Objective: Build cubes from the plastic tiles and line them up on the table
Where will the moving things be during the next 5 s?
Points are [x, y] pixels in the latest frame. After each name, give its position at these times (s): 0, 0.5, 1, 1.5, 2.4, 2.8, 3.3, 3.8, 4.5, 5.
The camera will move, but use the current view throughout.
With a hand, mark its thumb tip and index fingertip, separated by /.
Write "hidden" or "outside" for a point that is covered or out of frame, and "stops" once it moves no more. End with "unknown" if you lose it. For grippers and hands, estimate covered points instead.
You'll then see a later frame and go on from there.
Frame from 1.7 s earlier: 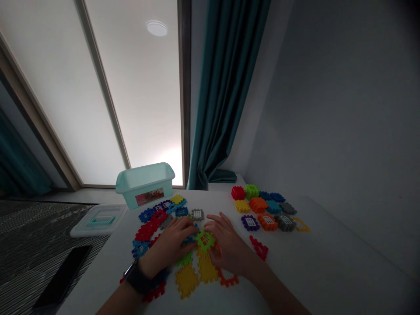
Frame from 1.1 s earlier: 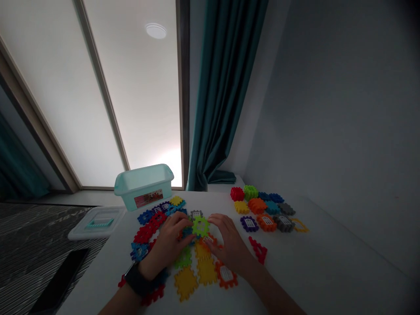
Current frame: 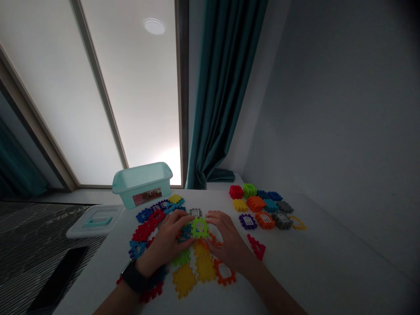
lime green square tile: [199, 228] [198, 226] [200, 228] [203, 231] [196, 229] [198, 229] [202, 226] [218, 227] [245, 216] [254, 188]
left hand: [191, 238]/[195, 220] [190, 236]/[193, 219] [191, 232]/[190, 236] [194, 233]/[191, 244] [193, 240]/[189, 224] [194, 238]/[191, 223] [198, 235]/[195, 220] [215, 236]/[212, 222] [235, 225]/[233, 214] [228, 226]/[229, 217]
right hand: [210, 238]/[204, 225] [210, 235]/[205, 231] [212, 227]/[212, 230] [212, 223]/[213, 232] [207, 237]/[203, 234] [207, 238]/[203, 234] [209, 236]/[204, 229] [227, 237]/[220, 231] [256, 223]/[252, 220] [263, 195]/[259, 193]

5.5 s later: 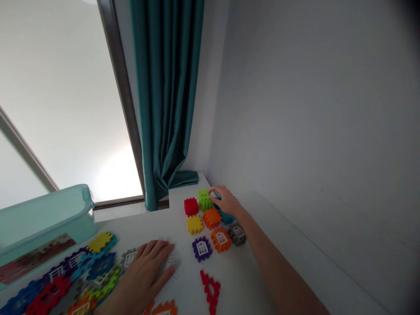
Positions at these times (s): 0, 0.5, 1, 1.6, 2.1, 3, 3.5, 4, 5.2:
orange tile with white window: [139, 311] [139, 311] [139, 311] [139, 311] [139, 311] [139, 311] [139, 311] [139, 311] [135, 300]
left hand: [171, 270]/[177, 249] [170, 270]/[176, 249] [171, 271]/[176, 250] [171, 271]/[176, 251] [172, 270]/[176, 251] [169, 273]/[174, 255] [156, 269]/[163, 258] outside/[129, 303] outside/[123, 300]
right hand: [212, 198]/[208, 195] [214, 199]/[209, 196] [213, 199]/[210, 196] [214, 200]/[209, 197] [213, 199]/[210, 198] [189, 236]/[183, 236] [181, 261]/[174, 260] [154, 290]/[144, 292] outside/[130, 297]

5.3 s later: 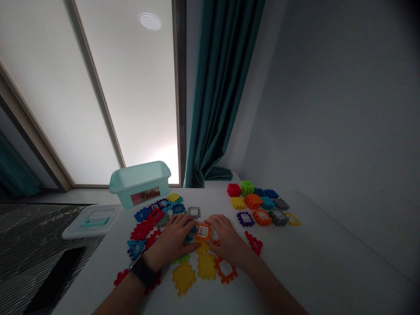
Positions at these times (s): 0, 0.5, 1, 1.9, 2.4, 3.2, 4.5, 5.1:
orange tile with white window: [203, 232] [200, 226] [200, 223] [204, 231] [200, 224] [202, 225] [204, 228] [200, 229]
left hand: [196, 246]/[199, 227] [196, 235]/[196, 220] [196, 231]/[193, 218] [199, 238]/[202, 222] [193, 231]/[195, 216] [198, 231]/[197, 224] [200, 232]/[200, 240] [199, 234]/[197, 232]
right hand: [211, 241]/[203, 226] [211, 233]/[206, 223] [210, 227]/[209, 223] [211, 225]/[211, 230] [210, 232]/[203, 224] [213, 229]/[209, 228] [209, 224]/[206, 219] [211, 233]/[201, 232]

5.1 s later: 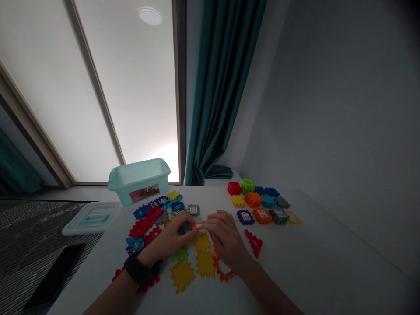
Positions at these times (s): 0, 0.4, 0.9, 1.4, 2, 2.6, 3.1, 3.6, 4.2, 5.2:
orange tile with white window: [199, 227] [198, 217] [202, 219] [210, 222] [252, 217] [265, 211] [273, 209] [266, 212] [263, 212] [263, 213]
left hand: [197, 232]/[195, 230] [192, 229]/[193, 215] [196, 232]/[195, 217] [205, 234]/[204, 220] [246, 228]/[245, 216] [262, 221]/[255, 209] [263, 221]/[255, 211] [260, 221]/[255, 212] [260, 221]/[254, 213] [253, 219]/[247, 207]
right hand: [210, 231]/[200, 230] [209, 230]/[204, 223] [208, 229]/[205, 221] [218, 231]/[214, 224] [261, 226]/[257, 217] [275, 218]/[271, 213] [282, 216]/[278, 211] [276, 220]/[271, 213] [271, 219]/[264, 215] [269, 222]/[259, 215]

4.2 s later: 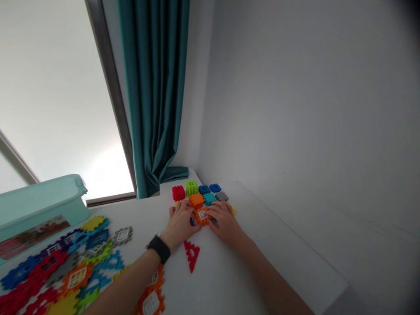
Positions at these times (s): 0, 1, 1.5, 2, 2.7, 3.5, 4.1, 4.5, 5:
gray tile with white window: [122, 235] [122, 235] [122, 235] [122, 235] [119, 235] [104, 271] [104, 263] [107, 273] [111, 266]
left hand: [200, 225]/[196, 217] [190, 226]/[186, 214] [136, 240]/[139, 231] [88, 264]/[96, 257] [79, 275]/[88, 267] [99, 290]/[98, 264] [99, 284]/[100, 256] [100, 292]/[104, 263] [96, 285]/[100, 266]
right hand: [209, 220]/[203, 217] [205, 225]/[196, 220] [172, 239]/[165, 237] [140, 256]/[131, 259] [125, 242]/[122, 238] [118, 281]/[102, 274] [121, 273]/[107, 260] [121, 282]/[109, 261] [123, 276]/[117, 256]

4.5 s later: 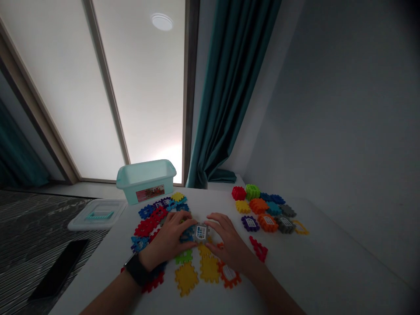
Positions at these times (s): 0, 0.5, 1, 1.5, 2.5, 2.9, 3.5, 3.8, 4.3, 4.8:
right hand: [209, 243]/[203, 224] [209, 240]/[207, 224] [210, 244]/[203, 226] [211, 248]/[203, 231] [210, 241]/[202, 230] [211, 243]/[202, 234] [211, 236]/[207, 231] [211, 236]/[207, 226] [211, 235]/[204, 230] [211, 235]/[204, 236]

